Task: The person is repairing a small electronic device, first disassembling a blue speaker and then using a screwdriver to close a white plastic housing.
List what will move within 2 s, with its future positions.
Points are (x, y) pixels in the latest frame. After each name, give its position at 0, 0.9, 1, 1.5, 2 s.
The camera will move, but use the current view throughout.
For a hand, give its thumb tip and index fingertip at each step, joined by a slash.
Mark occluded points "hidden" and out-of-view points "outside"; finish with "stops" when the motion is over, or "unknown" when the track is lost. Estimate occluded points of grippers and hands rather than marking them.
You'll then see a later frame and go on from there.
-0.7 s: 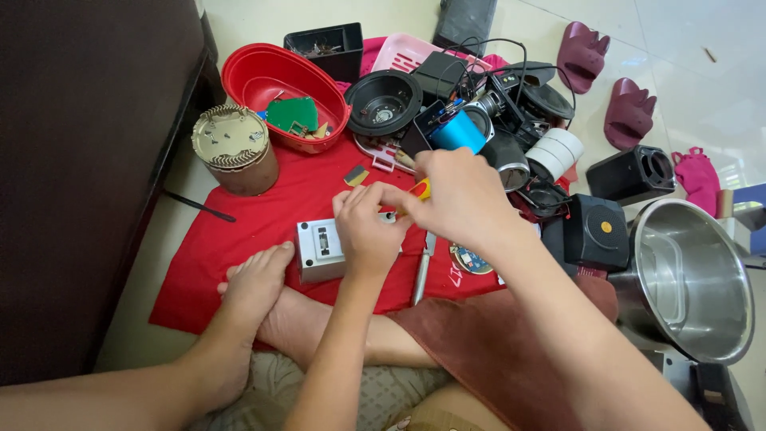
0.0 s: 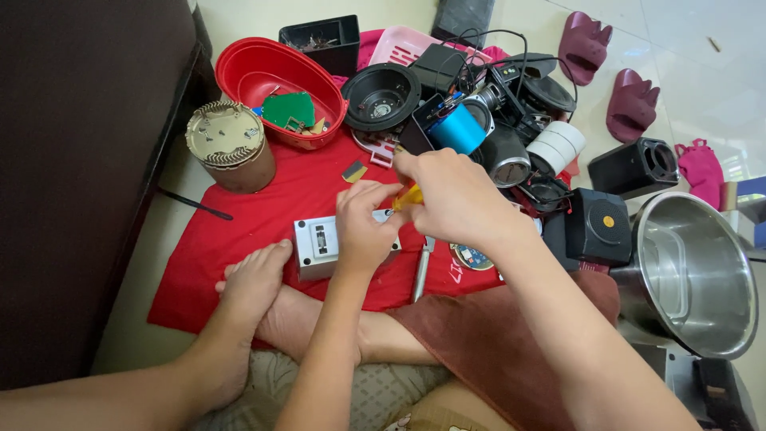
right hand: (401, 209)/(404, 185) (412, 206)/(396, 177) (409, 204)/(401, 177) (393, 192)/(416, 182) (413, 213)/(391, 190)

